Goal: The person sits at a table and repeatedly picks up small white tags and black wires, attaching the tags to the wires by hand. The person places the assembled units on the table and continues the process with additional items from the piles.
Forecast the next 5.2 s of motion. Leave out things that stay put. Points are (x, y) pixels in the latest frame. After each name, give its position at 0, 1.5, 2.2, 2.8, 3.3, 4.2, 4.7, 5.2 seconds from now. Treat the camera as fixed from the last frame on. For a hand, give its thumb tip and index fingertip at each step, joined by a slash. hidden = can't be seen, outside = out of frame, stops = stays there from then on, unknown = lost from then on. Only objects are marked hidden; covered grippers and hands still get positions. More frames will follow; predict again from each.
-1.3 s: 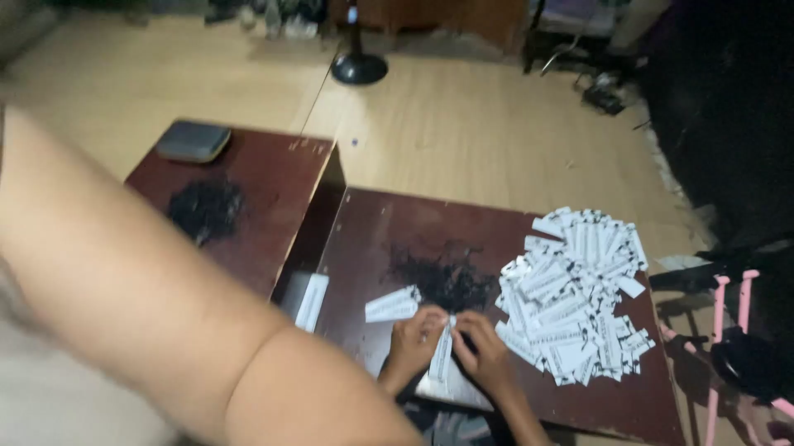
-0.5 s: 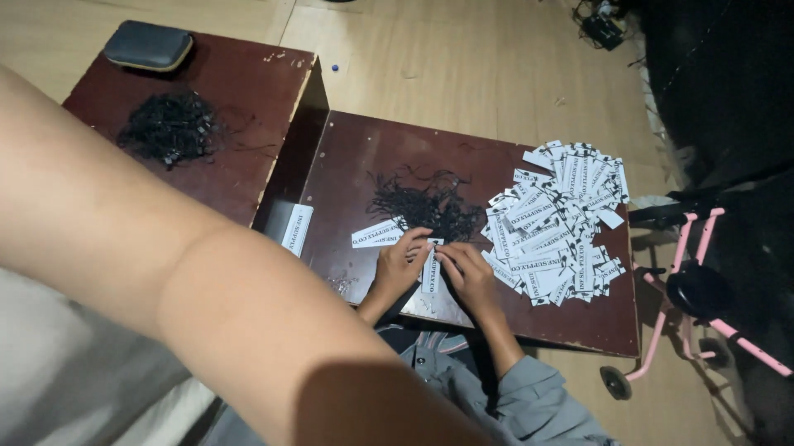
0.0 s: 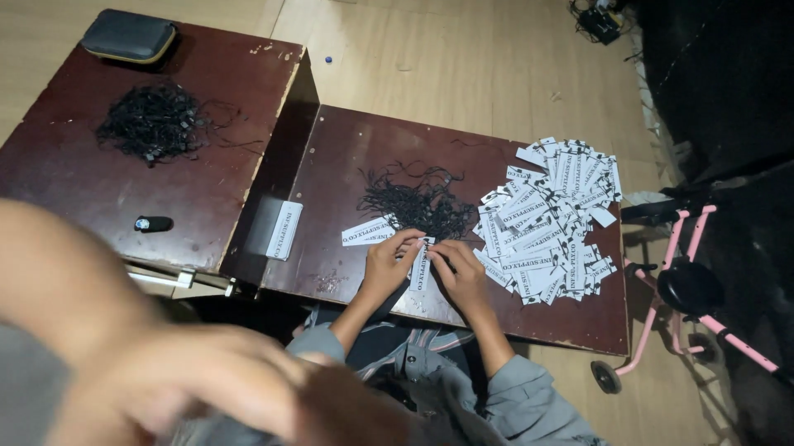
white printed tag: (422, 264) (418, 256) (414, 263) (417, 267) (421, 268) (416, 259) (477, 229) (537, 233)
left hand: (419, 244)/(423, 233) (418, 245)/(419, 231) (417, 245)/(425, 230) (418, 244)/(421, 234) (419, 247)/(420, 236) (412, 238)/(416, 228) (387, 227)/(389, 215) (377, 236)/(379, 217)
right hand: (430, 251)/(429, 248) (438, 244)/(437, 241) (430, 247)/(430, 235) (437, 244)/(434, 242) (437, 245)/(433, 240) (424, 255)/(433, 250) (482, 237)/(478, 235) (516, 236)/(520, 238)

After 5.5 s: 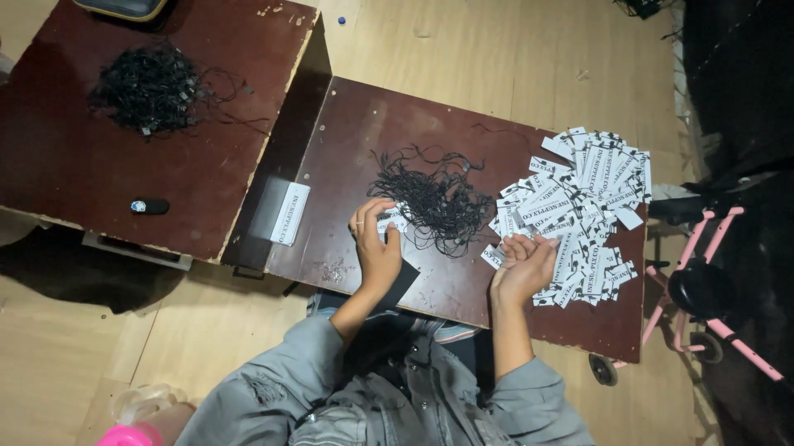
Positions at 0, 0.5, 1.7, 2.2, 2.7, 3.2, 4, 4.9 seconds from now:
thin black cord: hidden (461, 234) (443, 238) (438, 227) (439, 224) (442, 221) (444, 215) (437, 236)
left hand: (391, 226)/(394, 207) (396, 225)/(401, 207) (440, 241)/(439, 239) (419, 224)/(421, 228) (413, 221)/(413, 222) (411, 220)/(415, 216) (389, 212)/(395, 201) (434, 240)/(436, 219)
right hand: (558, 244)/(536, 239) (468, 233)/(469, 226) (450, 238)/(449, 235) (460, 234)/(455, 229) (470, 230)/(466, 226) (473, 231)/(469, 226) (492, 232)/(490, 228) (445, 249)/(441, 239)

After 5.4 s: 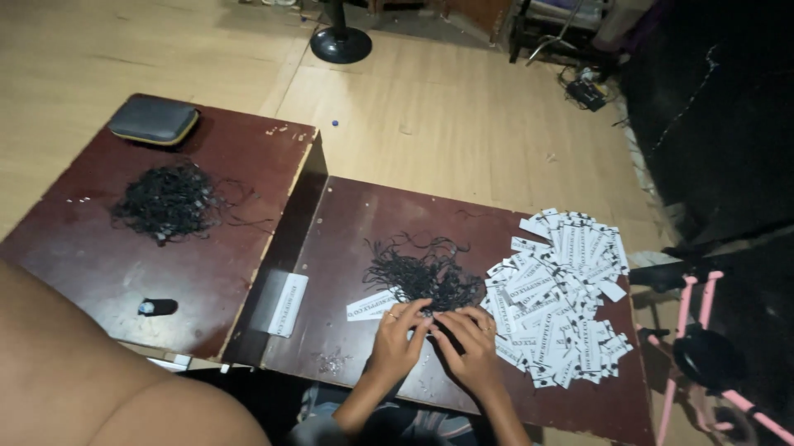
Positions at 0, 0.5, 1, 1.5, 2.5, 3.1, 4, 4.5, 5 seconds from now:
white printed tag: (371, 305) (371, 305) (381, 302) (378, 289) (403, 328) (431, 323) (434, 326) (433, 327) (424, 318)
thin black cord: (432, 318) (435, 321) (442, 321) (443, 324) (443, 324) (445, 320) (446, 320) (447, 321) (459, 315)
left hand: (428, 322)/(431, 302) (420, 312)/(425, 299) (387, 305)/(371, 296) (375, 297)/(372, 290) (413, 327)/(407, 325) (436, 325)/(439, 317) (434, 328)/(444, 317) (434, 329)/(444, 314) (428, 319)/(434, 309)
right hand: (436, 332)/(436, 316) (444, 329)/(444, 322) (448, 325)/(450, 317) (448, 326)/(449, 320) (448, 322)/(448, 322) (447, 322)/(449, 323) (445, 325)/(450, 324) (444, 325)/(446, 319) (478, 312)/(478, 312)

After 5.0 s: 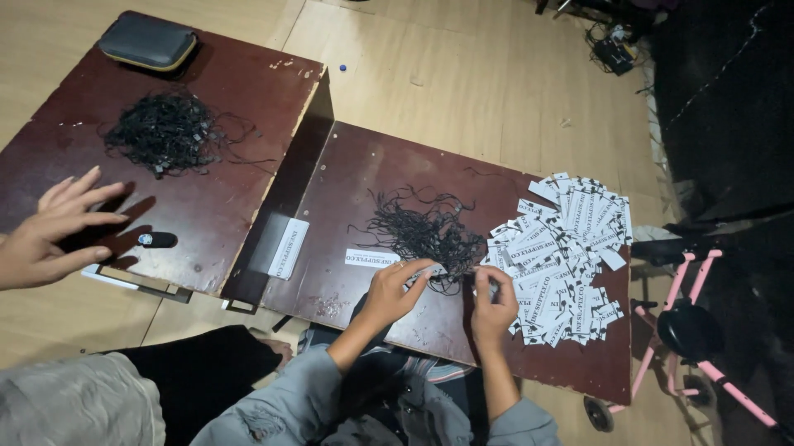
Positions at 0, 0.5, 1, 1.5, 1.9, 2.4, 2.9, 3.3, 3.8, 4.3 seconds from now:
thin black cord: (460, 271) (473, 271) (441, 269) (431, 269) (443, 274) (445, 275) (435, 272) (436, 273) (445, 274) (435, 270)
right hand: (480, 270)/(479, 270) (535, 268)/(528, 267) (445, 273)/(443, 268) (430, 281)/(430, 281) (444, 279)/(442, 281) (455, 271)/(450, 271) (438, 275)/(436, 273) (437, 280)/(435, 283) (451, 276)/(447, 274) (435, 276)/(433, 275)

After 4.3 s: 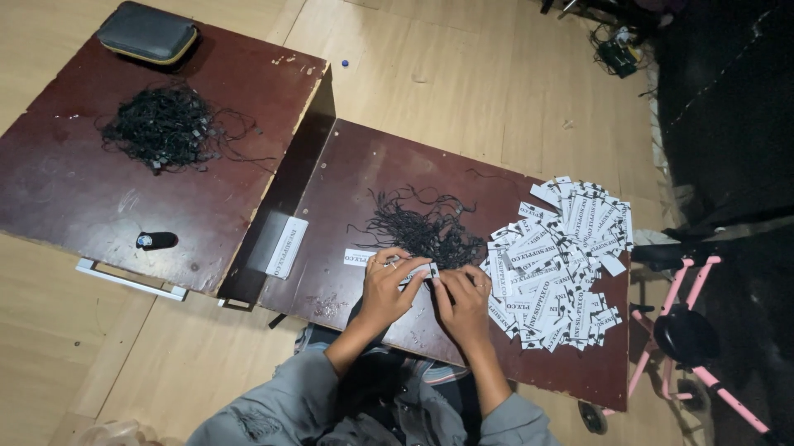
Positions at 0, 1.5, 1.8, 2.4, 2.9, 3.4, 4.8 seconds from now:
white printed tag: (421, 273) (429, 285) (424, 285) (422, 283) (441, 287) (439, 313) (495, 269)
thin black cord: (435, 273) (440, 280) (441, 279) (440, 276) (454, 274) (441, 281) hidden
left hand: (424, 273)/(430, 261) (431, 284)/(436, 277) (431, 283)/(435, 277) (426, 280)/(432, 275) (436, 293)/(441, 281) (435, 287)/(439, 280) (408, 258)/(411, 247)
right hand: (436, 279)/(433, 278) (442, 281)/(444, 281) (447, 278)/(449, 279) (445, 278)/(443, 278) (463, 274)/(459, 273) (443, 279)/(443, 276) (505, 280)/(502, 269)

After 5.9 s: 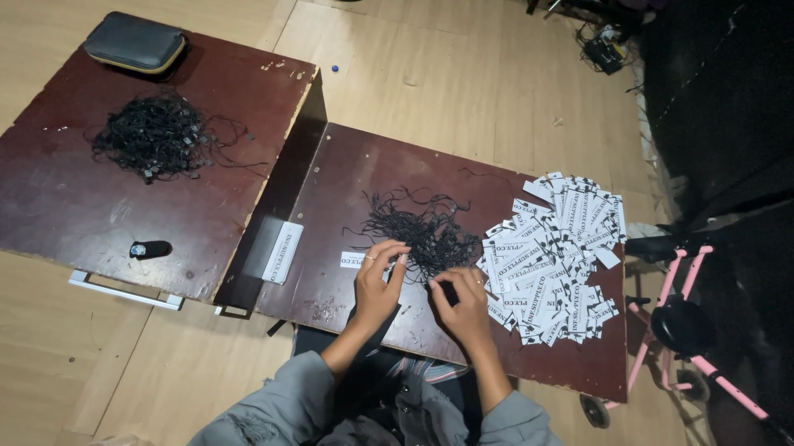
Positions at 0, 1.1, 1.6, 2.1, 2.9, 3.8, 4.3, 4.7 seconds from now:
thin black cord: (429, 280) (440, 278) (424, 262) (435, 259) (420, 261) (423, 262) (440, 279) (430, 282)
left hand: (403, 258)/(409, 250) (432, 279)/(431, 278) (403, 259)/(407, 259) (398, 257)/(402, 265) (375, 251)/(383, 261) (370, 252)/(380, 263) (431, 278)/(423, 283) (434, 281)/(423, 292)
right hand: (433, 280)/(435, 281) (452, 275)/(450, 275) (451, 274)/(443, 265) (476, 270)/(470, 264) (469, 272)/(465, 270) (469, 271)/(467, 270) (457, 284)/(449, 281) (432, 290)/(433, 283)

